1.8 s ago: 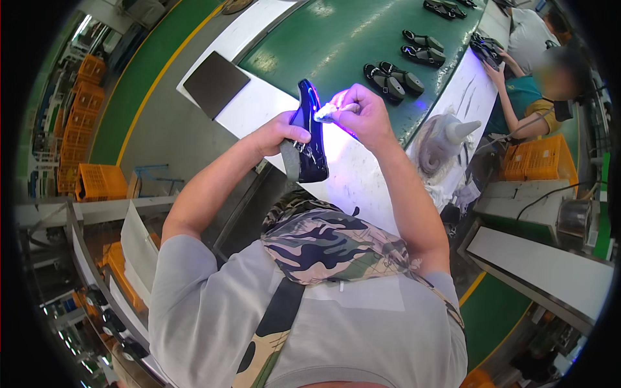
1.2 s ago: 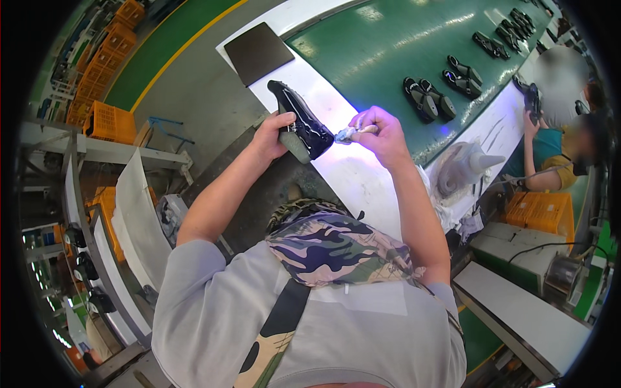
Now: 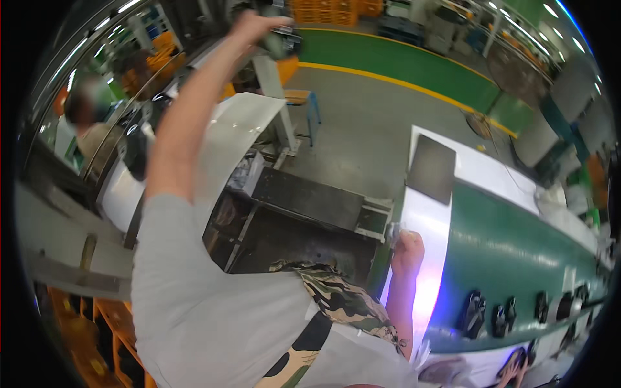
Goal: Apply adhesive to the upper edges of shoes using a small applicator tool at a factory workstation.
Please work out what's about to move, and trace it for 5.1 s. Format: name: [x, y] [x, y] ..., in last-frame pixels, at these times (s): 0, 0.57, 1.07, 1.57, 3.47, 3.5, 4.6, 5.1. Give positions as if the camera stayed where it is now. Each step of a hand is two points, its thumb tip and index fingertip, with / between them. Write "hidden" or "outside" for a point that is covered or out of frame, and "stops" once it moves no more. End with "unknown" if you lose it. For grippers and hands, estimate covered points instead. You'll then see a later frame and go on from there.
small cloth-wrapped applicator tool: [393, 234] [418, 313] [418, 382] [433, 372] [492, 327] [491, 326] [479, 315] [451, 305]
glossy black shoe: [469, 312] [469, 312] [469, 312] [469, 312] [481, 328] [480, 327] [447, 319] [443, 307]
left hand: [287, 30]/[271, 29] [350, 122]/[352, 107] [414, 298]/[411, 291] [469, 305]/[454, 291] [470, 312]/[488, 317] [469, 311]/[487, 317] [427, 316]/[438, 308] [435, 300]/[438, 296]
right hand: [402, 231]/[406, 231] [421, 318]/[422, 319] [421, 385]/[420, 385] [430, 374]/[430, 374] [493, 329]/[494, 333] [492, 328]/[493, 332] [480, 316]/[482, 321] [450, 307]/[457, 310]

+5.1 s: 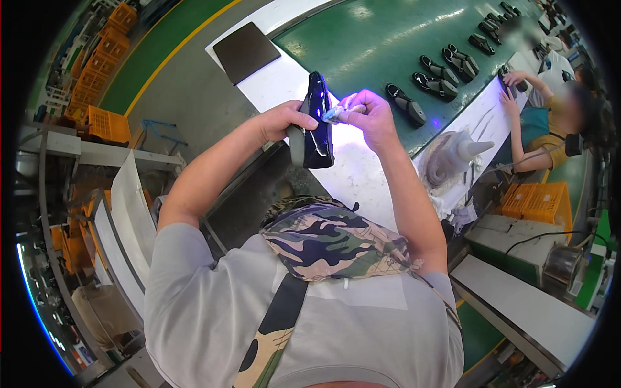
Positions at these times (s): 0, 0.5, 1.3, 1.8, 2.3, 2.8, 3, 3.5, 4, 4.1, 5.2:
small cloth-wrapped applicator tool: [340, 113] [289, 117] [217, 113] [217, 125] [235, 122] [352, 142] [412, 180] [434, 182] [409, 88] [383, 77] [227, 85]
glossy black shoe: [314, 123] [266, 123] [202, 141] [105, 220] hidden hidden hidden hidden hidden hidden [141, 298]
glossy black shoe: [406, 105] [406, 105] [406, 105] [406, 105] [406, 105] [406, 105] [406, 105] [409, 68] [359, 98] [341, 106] [231, 134]
left hand: [315, 125]/[327, 119] [263, 112]/[276, 115] [191, 140]/[204, 131] [114, 215]/[118, 212] [136, 272]/[133, 278] [343, 119]/[342, 130] [402, 113]/[384, 125] [402, 73]/[407, 70] [364, 103]/[370, 80] [343, 100]/[350, 82] [228, 153]/[232, 126]
right hand: [342, 114]/[352, 110] [293, 121]/[303, 112] [222, 113]/[225, 106] [220, 125]/[222, 118] [236, 122]/[240, 118] [350, 143]/[359, 145] [412, 181]/[417, 186] [435, 182]/[440, 187] [412, 89]/[419, 92] [385, 78]/[393, 79] [230, 87]/[238, 79]

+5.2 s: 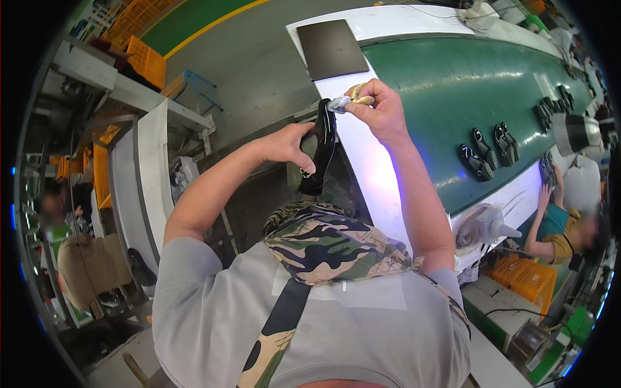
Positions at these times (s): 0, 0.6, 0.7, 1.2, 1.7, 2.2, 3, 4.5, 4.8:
small cloth-wrapped applicator tool: [345, 103] [285, 128] [281, 130] [266, 128] [267, 128] [335, 146] [458, 260] [393, 129] [363, 110]
glossy black shoe: [318, 147] [266, 137] [260, 138] [239, 144] [167, 163] hidden hidden [139, 243] [139, 243]
glossy black shoe: [475, 163] [475, 163] [475, 163] [475, 163] [475, 163] [475, 163] [464, 165] [366, 151] [337, 139]
left hand: [312, 168]/[321, 139] [258, 131]/[270, 130] [251, 132]/[262, 132] [224, 140]/[240, 131] [152, 169]/[159, 160] [129, 205]/[126, 206] [475, 161]/[461, 165] [355, 143]/[368, 125] [320, 161]/[327, 140]
right hand: [348, 107]/[360, 103] [291, 131]/[298, 124] [286, 132]/[293, 125] [271, 131]/[278, 123] [271, 131]/[277, 123] [337, 149]/[344, 146] [457, 262]/[459, 266] [394, 129]/[404, 127] [363, 110]/[373, 108]

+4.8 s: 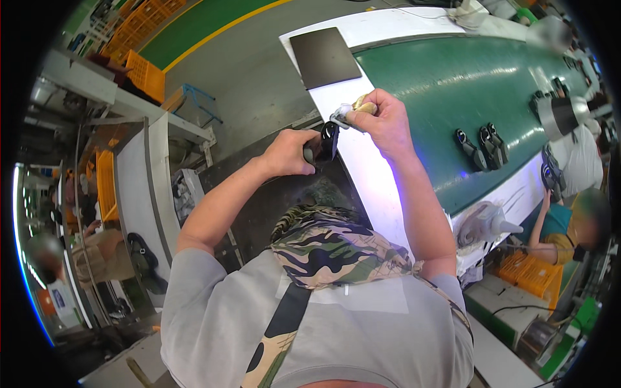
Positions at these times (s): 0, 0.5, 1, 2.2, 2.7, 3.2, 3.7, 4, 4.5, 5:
small cloth-wrapped applicator tool: [349, 113] [307, 114] [295, 137] [288, 135] [325, 143] [407, 179] [465, 258] [473, 235] [467, 155] [403, 140]
glossy black shoe: [325, 144] [276, 152] [256, 139] [229, 159] [115, 199] hidden hidden hidden hidden [129, 207]
glossy black shoe: [471, 149] [471, 149] [471, 149] [471, 149] [471, 149] [471, 149] [455, 153] [492, 137] [461, 176] [392, 159]
left hand: [312, 167]/[318, 146] [294, 175]/[301, 158] [276, 153]/[286, 141] [233, 156]/[254, 145] [126, 187]/[129, 191] [335, 120]/[332, 123] [457, 146]/[447, 150] [471, 130]/[473, 130] [426, 162]/[443, 152] [363, 145]/[384, 131]
right hand: [349, 114]/[359, 111] [313, 116]/[321, 111] [299, 139]/[307, 132] [295, 137]/[301, 132] [326, 144]/[332, 141] [407, 180]/[414, 183] [464, 258]/[466, 264] [472, 234]/[474, 239] [467, 157]/[472, 159] [405, 140]/[418, 138]

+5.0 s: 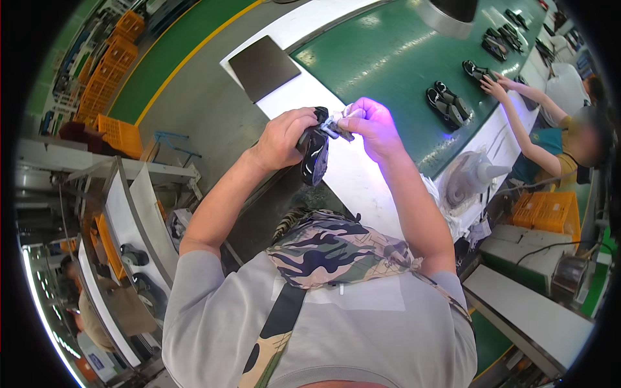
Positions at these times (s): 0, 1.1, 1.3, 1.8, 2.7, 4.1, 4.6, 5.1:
small cloth-wrapped applicator tool: [339, 123] [282, 122] [296, 124] [397, 126] [418, 139] [376, 174] [463, 213] [458, 194]
glossy black shoe: [314, 147] [250, 158] [266, 142] [379, 127] [385, 127] hidden hidden hidden
glossy black shoe: [443, 109] [443, 109] [443, 109] [443, 109] [443, 109] [443, 109] [443, 109] [430, 128]
left hand: [305, 141]/[315, 122] [270, 168]/[279, 152] [276, 142]/[291, 136] [367, 115]/[375, 121] [359, 111]/[377, 117] [308, 103]/[307, 109] [442, 119]/[420, 125] [424, 131]/[421, 133]
right hand: [341, 123]/[354, 116] [285, 124]/[293, 118] [300, 126]/[309, 120] [398, 131]/[410, 129] [420, 144]/[430, 143] [374, 171]/[380, 176] [463, 213]/[464, 217] [457, 201]/[458, 199]

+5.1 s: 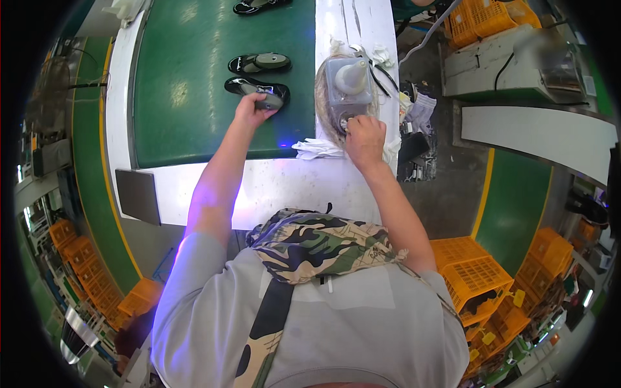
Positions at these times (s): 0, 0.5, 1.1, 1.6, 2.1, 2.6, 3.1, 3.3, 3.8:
small cloth-wrapped applicator tool: [346, 124] [345, 126] [363, 125] [206, 174] [187, 195] [186, 175] [191, 180] [192, 185] [181, 179]
glossy black shoe: [258, 93] [216, 153] [196, 232] [188, 303] [175, 277] [189, 225] [190, 258] [184, 264] [191, 274]
left hand: [263, 94]/[267, 93] [215, 146]/[227, 124] [228, 183]/[208, 167] [201, 231]/[182, 234] [188, 215]/[169, 215] [210, 215]/[200, 197] [211, 238]/[212, 212] [201, 235]/[207, 212] [209, 249]/[212, 217]
right hand: [353, 131]/[351, 128] [354, 128]/[352, 126] [362, 125]/[369, 122] [205, 177]/[213, 164] [190, 196]/[192, 184] [189, 177]/[192, 169] [194, 183]/[198, 174] [195, 187]/[198, 178] [184, 180]/[185, 172]

